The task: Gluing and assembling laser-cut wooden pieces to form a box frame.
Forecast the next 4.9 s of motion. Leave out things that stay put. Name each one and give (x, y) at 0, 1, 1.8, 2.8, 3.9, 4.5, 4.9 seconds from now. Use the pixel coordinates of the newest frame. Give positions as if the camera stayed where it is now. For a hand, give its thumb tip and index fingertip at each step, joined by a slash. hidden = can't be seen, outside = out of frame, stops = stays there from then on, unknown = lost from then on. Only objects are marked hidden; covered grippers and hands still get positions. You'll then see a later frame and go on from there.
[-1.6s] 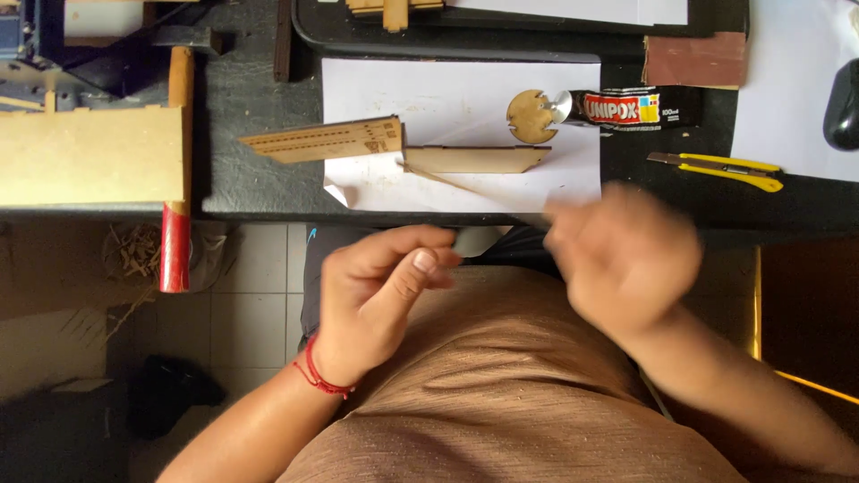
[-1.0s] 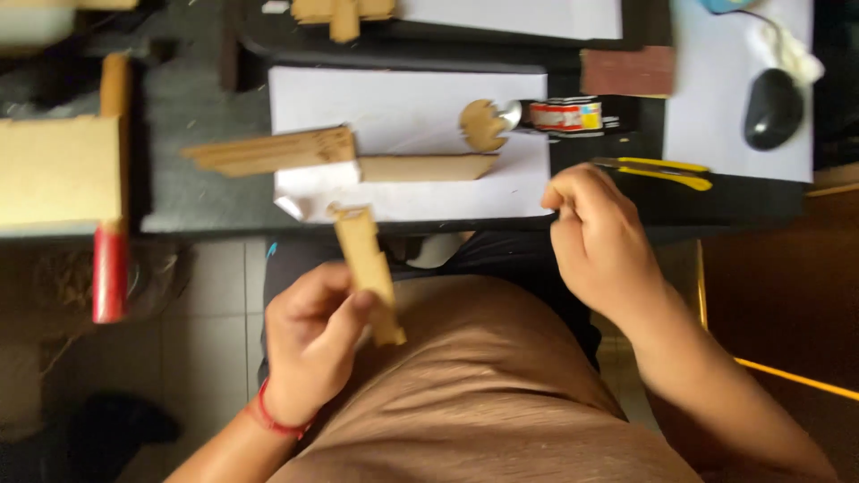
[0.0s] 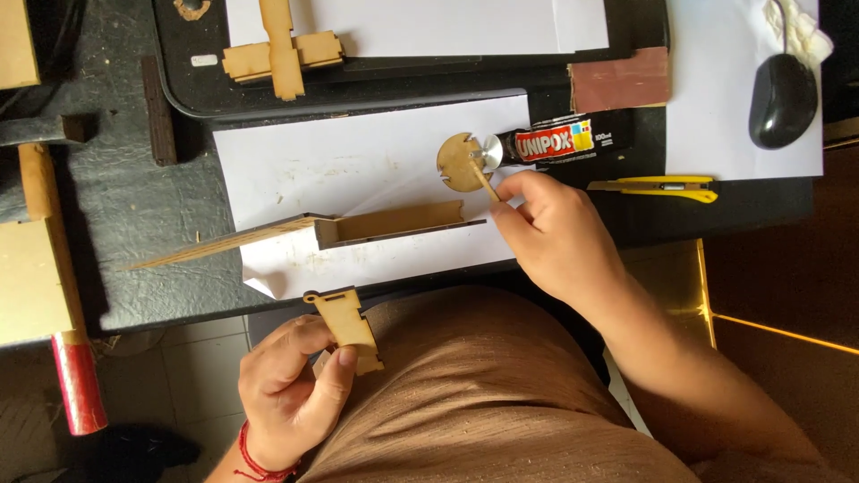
narrow notched wooden panel with ring: (348, 329) (350, 331) (389, 358) (426, 439) (430, 444) (427, 444) (434, 445)
thin wooden glue applicator stick: (486, 184) (492, 162) (549, 287) (475, 374) (481, 412) (495, 401) (483, 403)
left hand: (346, 347)/(345, 347) (345, 348)/(346, 347) (383, 378)/(380, 394) (414, 474)/(424, 465) (417, 476)/(421, 473) (414, 476)/(421, 473) (421, 478)/(424, 467)
right hand: (498, 209)/(493, 210) (504, 192)/(506, 176) (588, 287)/(550, 259) (522, 374)/(496, 352) (524, 416)/(504, 393) (548, 413)/(526, 385) (522, 403)/(504, 386)

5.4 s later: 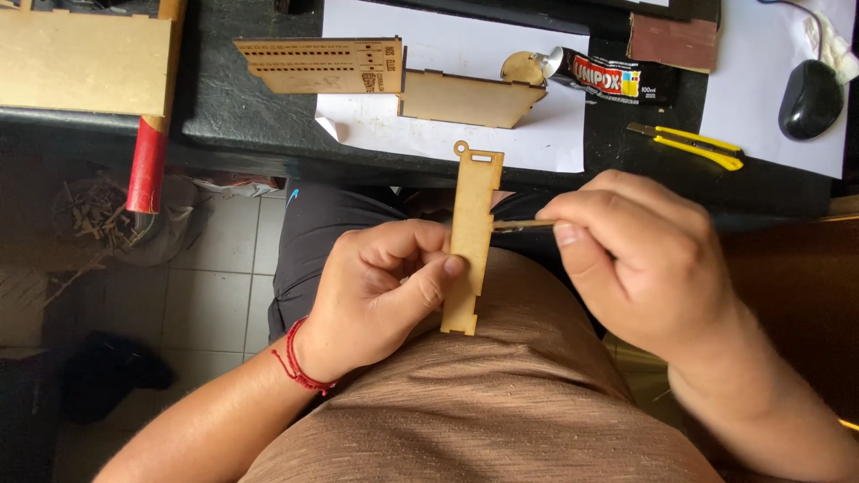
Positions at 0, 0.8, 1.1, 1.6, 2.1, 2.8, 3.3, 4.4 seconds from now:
narrow notched wooden panel with ring: (471, 239) (470, 240) (472, 239) (478, 240) (481, 243) (442, 232) (433, 196) (386, 171)
thin wooden glue applicator stick: (526, 224) (522, 232) (521, 238) (535, 245) (528, 239) outside (584, 10) (560, 85)
left hand: (457, 258)/(462, 272) (457, 259)/(460, 269) (457, 259)/(459, 272) (462, 262)/(462, 268) (465, 263)/(462, 277) (437, 245)/(434, 264) (428, 207)/(424, 220) (385, 186)/(380, 189)
right hand: (559, 215)/(548, 218) (568, 215)/(552, 222) (553, 218)/(552, 220) (575, 238)/(565, 231) (570, 227)/(558, 225) (659, 27)/(644, 29) (594, 33)/(595, 27) (566, 110)/(562, 104)

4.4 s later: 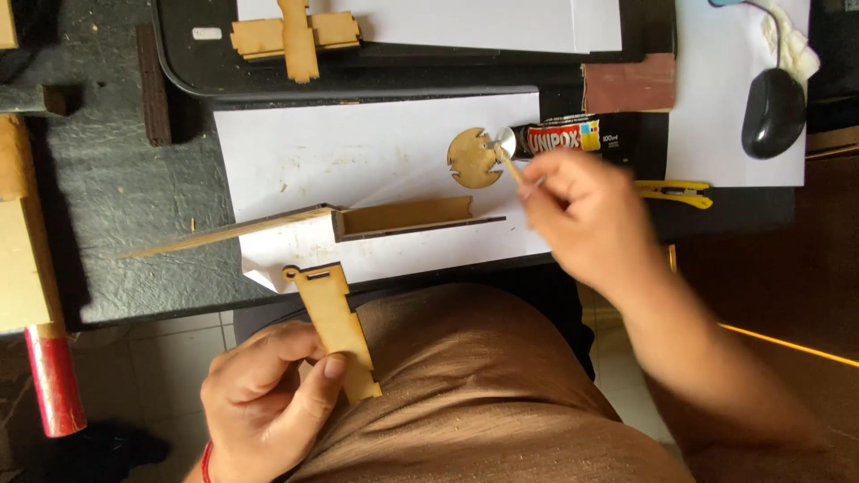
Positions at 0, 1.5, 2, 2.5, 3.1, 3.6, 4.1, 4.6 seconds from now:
narrow notched wooden panel with ring: (337, 331) (342, 325) (355, 328) (424, 334) (439, 399) (436, 413) (444, 411) (454, 416)
thin wooden glue applicator stick: (511, 168) (498, 198) (550, 218) (550, 350) (485, 399) (490, 452) (496, 394) (497, 436)
left hand: (339, 355)/(334, 355) (343, 347)/(337, 352) (354, 353)/(348, 353) (414, 354)/(406, 377) (430, 432)/(438, 431) (425, 444)/(427, 449) (431, 445)/(443, 431) (441, 450)/(455, 433)
right hand: (522, 195)/(517, 189) (507, 215)/(504, 215) (562, 243)/(567, 235) (577, 341)/(584, 343) (515, 391)/(519, 405) (520, 429)/(522, 453) (521, 394)/(519, 399) (524, 419)/(525, 434)

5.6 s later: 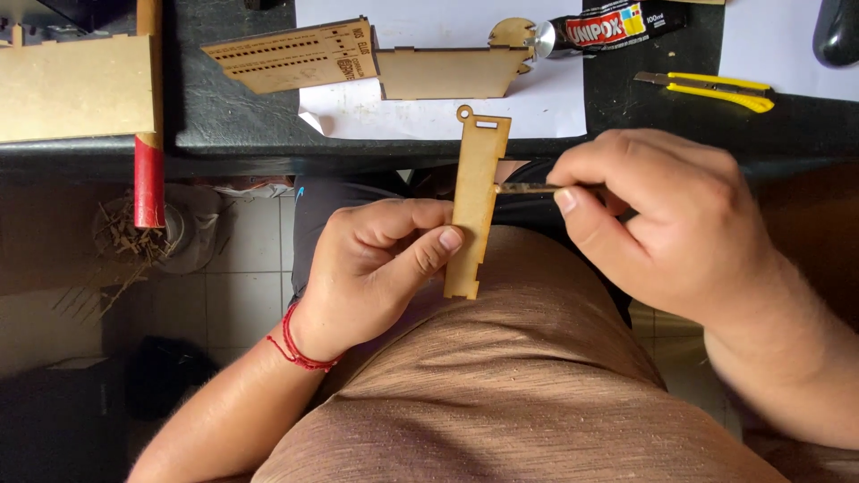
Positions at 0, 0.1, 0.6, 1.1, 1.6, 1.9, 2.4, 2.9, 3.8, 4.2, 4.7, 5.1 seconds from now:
narrow notched wooden panel with ring: (475, 205) (474, 205) (461, 190) (457, 183) (460, 181) (460, 178) (461, 177) (464, 181) (490, 208) (495, 210) (489, 200) (492, 215)
thin wooden glue applicator stick: (529, 188) (523, 191) (499, 256) (500, 264) (501, 265) (503, 267) (506, 256) (506, 259) (504, 268) (525, 288) (531, 270) (514, 297)
left hand: (456, 234)/(472, 237) (455, 232)/(471, 232) (449, 216)/(457, 230) (444, 208)/(453, 221) (447, 203)/(460, 210) (448, 200)/(457, 210) (450, 202)/(459, 214) (450, 208)/(469, 210) (474, 228)/(503, 222) (483, 232)/(492, 252) (480, 228)/(484, 242) (477, 237)/(499, 247)
right hand: (566, 179)/(563, 182) (556, 183)/(553, 186) (529, 237)/(529, 250) (534, 234)/(530, 255) (528, 253)/(532, 263) (527, 254)/(530, 267) (535, 242)/(539, 254) (531, 247)/(539, 254) (529, 257)/(533, 261) (555, 279)/(550, 271) (563, 249)/(560, 251) (541, 288)/(529, 285)

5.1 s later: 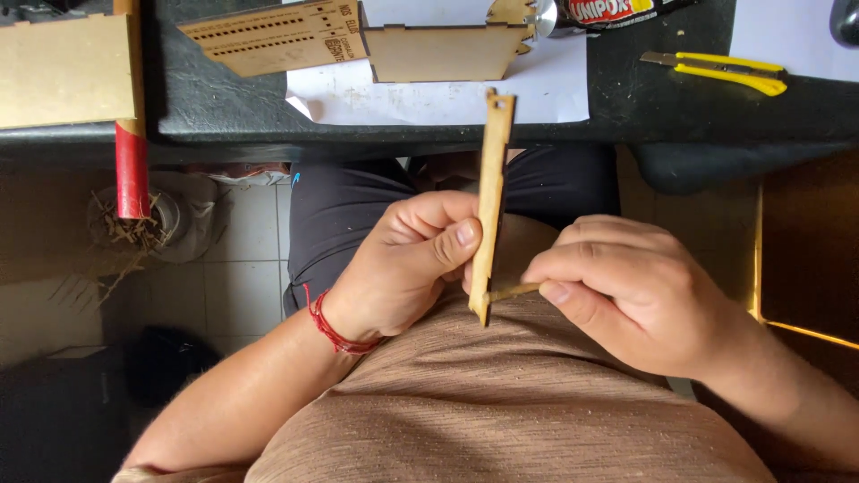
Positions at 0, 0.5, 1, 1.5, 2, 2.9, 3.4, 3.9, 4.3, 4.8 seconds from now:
narrow notched wooden panel with ring: (491, 205) (492, 206) (500, 232) (496, 233) (498, 239) (510, 248) (509, 244) (511, 225) (506, 219) (507, 214)
thin wooden glue applicator stick: (514, 291) (512, 274) (540, 191) (540, 192) (548, 181) (542, 216) (548, 192) (570, 228) (561, 216) (539, 260)
left hand: (475, 229)/(498, 239) (477, 231)/(508, 229) (485, 250)/(509, 255) (483, 250)/(500, 266) (487, 253)/(504, 267) (502, 265)/(515, 281) (500, 257)/(493, 290) (499, 250)/(496, 270) (496, 243)/(477, 278) (496, 241)/(481, 272)
right hand: (542, 282)/(530, 278) (539, 260)/(542, 254) (573, 175)/(583, 175) (573, 187)/(584, 202) (574, 169)/(593, 191) (565, 215)/(576, 228) (577, 185)/(587, 206) (607, 216)/(613, 233) (598, 203)/(605, 220) (570, 255)/(570, 252)

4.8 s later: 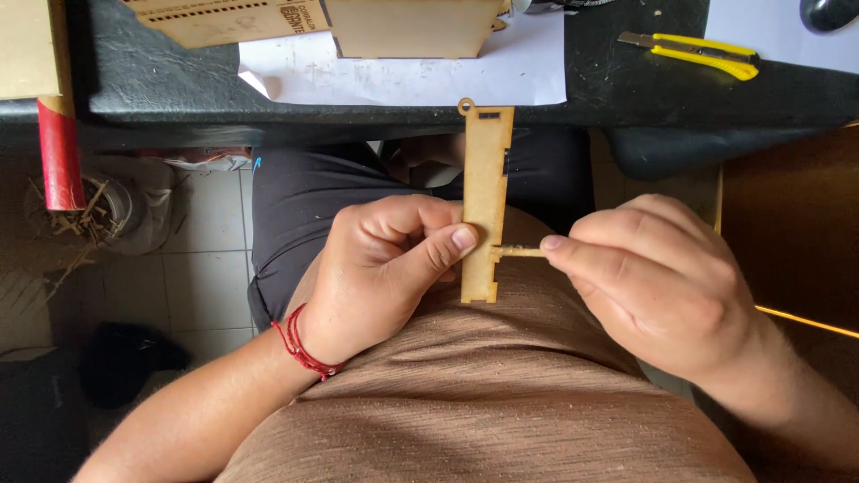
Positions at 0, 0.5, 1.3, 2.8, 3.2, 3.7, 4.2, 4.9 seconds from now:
narrow notched wooden panel with ring: (485, 203) (483, 201) (487, 224) (474, 199) (471, 195) (460, 186) (462, 188) (452, 181)
thin wooden glue applicator stick: (518, 251) (520, 252) (526, 193) (522, 229) (516, 225) (512, 215) (507, 222) (511, 242)
left hand: (473, 232)/(457, 265) (471, 226)/(464, 254) (475, 246)/(474, 275) (464, 229)/(465, 247) (457, 229)/(460, 235) (455, 215)/(447, 246) (454, 218)/(463, 228) (445, 210)/(453, 221)
right hand: (550, 245)/(550, 242) (551, 247)/(550, 244) (543, 174)/(550, 177) (561, 227)/(553, 223) (555, 219)/(553, 229) (548, 230)/(542, 223) (539, 230)/(532, 227) (546, 253)/(541, 247)

